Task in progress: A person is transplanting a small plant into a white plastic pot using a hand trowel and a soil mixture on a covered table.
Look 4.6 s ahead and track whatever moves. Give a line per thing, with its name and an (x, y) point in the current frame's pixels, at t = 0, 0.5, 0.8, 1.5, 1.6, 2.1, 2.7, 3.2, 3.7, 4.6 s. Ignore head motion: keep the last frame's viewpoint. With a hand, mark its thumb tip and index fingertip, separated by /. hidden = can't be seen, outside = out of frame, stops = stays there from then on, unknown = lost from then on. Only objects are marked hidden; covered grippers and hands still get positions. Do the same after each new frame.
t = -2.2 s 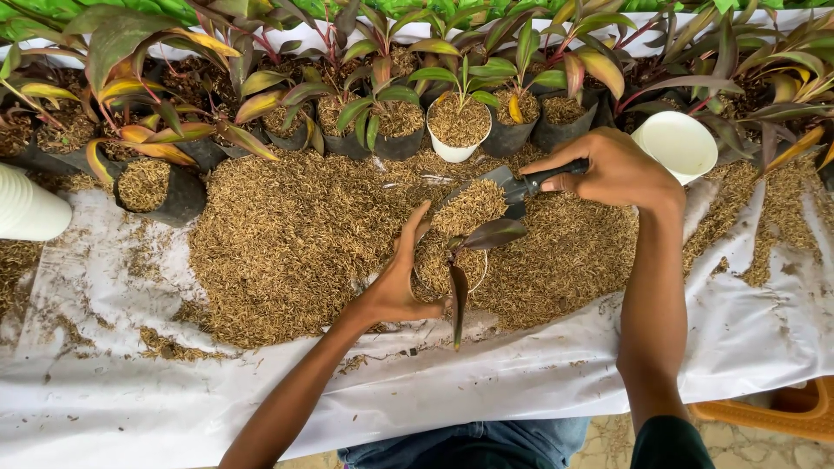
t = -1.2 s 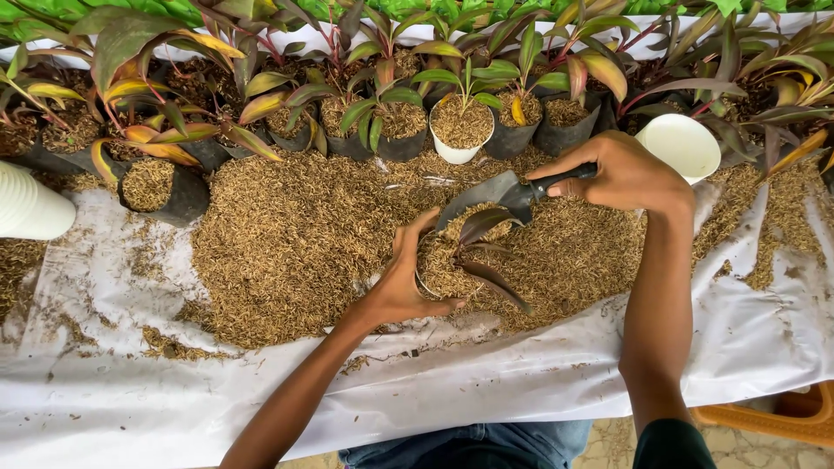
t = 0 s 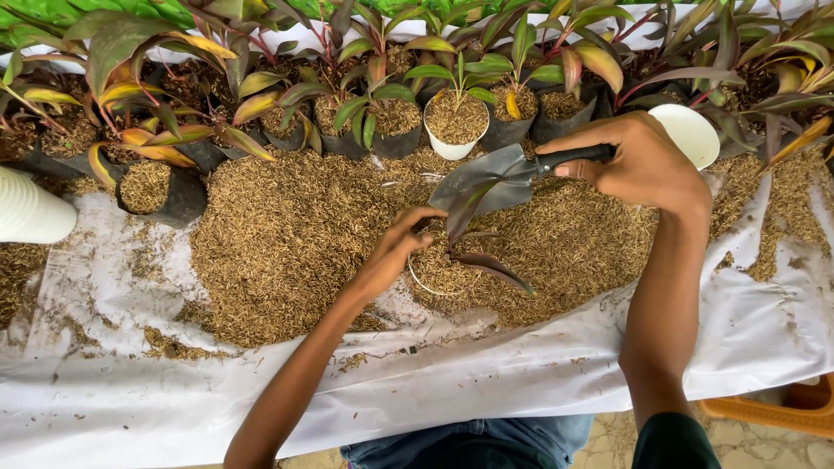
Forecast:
black hand trowel: (519, 171) (528, 160) (543, 138) (490, 192) (489, 192) (482, 200) (483, 205) (482, 203) (486, 214) (496, 226)
left hand: (430, 241)/(446, 214) (455, 199)/(462, 217) (426, 208)/(449, 208) (431, 241)/(416, 220) (430, 238)/(417, 220) (397, 227)/(397, 211) (411, 235)/(419, 209) (422, 236)/(439, 222) (424, 238)/(437, 208) (421, 233)/(434, 209)
right hand: (565, 173)/(537, 150) (579, 168)/(556, 138) (611, 156)/(572, 118) (522, 185)/(502, 177) (520, 186)/(500, 180) (519, 198)/(496, 190) (515, 201)/(495, 195) (488, 207)/(480, 182) (473, 231)/(475, 214) (462, 233)/(475, 225)

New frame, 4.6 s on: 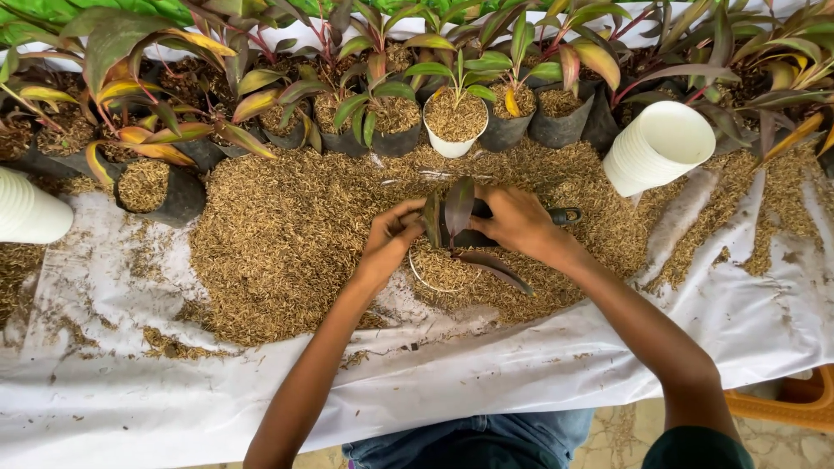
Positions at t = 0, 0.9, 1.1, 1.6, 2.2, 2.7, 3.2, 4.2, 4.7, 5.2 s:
black hand trowel: (495, 220) (452, 200) (449, 202) (445, 200) (446, 197) (448, 198) (450, 202) (460, 204) (457, 200) (458, 181)
left hand: (420, 228)/(433, 203) (421, 233)/(426, 225) (416, 230)/(425, 228) (408, 206)/(425, 218) (412, 219)/(422, 216) (408, 210)/(426, 224) (416, 206)/(425, 227) (417, 202)/(425, 224) (406, 201)/(421, 216) (396, 209)/(415, 204)
right hand: (461, 227)/(473, 219) (431, 203)/(433, 192) (429, 202)/(430, 195) (414, 207)/(418, 202) (392, 191)/(411, 198) (398, 193)/(415, 197) (404, 185)/(417, 196) (413, 197)/(440, 211) (399, 186)/(426, 204) (417, 141)/(435, 174)

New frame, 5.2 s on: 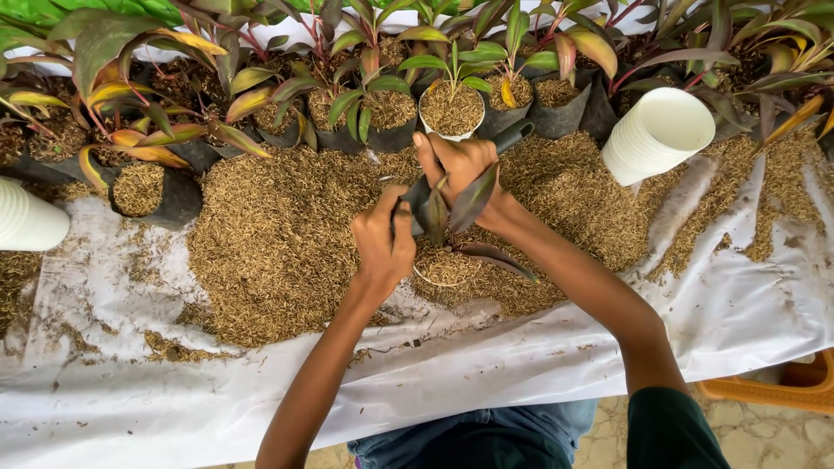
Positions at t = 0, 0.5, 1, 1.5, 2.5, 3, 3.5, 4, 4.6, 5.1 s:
black hand trowel: (459, 176) (444, 198) (432, 194) (428, 190) (436, 193) (438, 195) (465, 189) (478, 193) (476, 196) (480, 199)
left hand: (397, 206)/(416, 201) (393, 205)/(411, 200) (386, 210)/(381, 193) (377, 202)/(377, 189) (383, 202)/(387, 191) (383, 206)/(387, 195) (437, 257)/(411, 200) (449, 296)/(423, 210) (447, 277)/(411, 200) (396, 225)/(402, 201)
right hand: (416, 137)/(435, 169) (397, 187)/(417, 186) (373, 188)/(403, 202) (379, 189)/(409, 202) (385, 187)/(410, 201) (387, 189)/(402, 200) (433, 170)/(445, 184) (451, 191)/(452, 172) (437, 187)/(457, 198) (458, 199)/(470, 200)

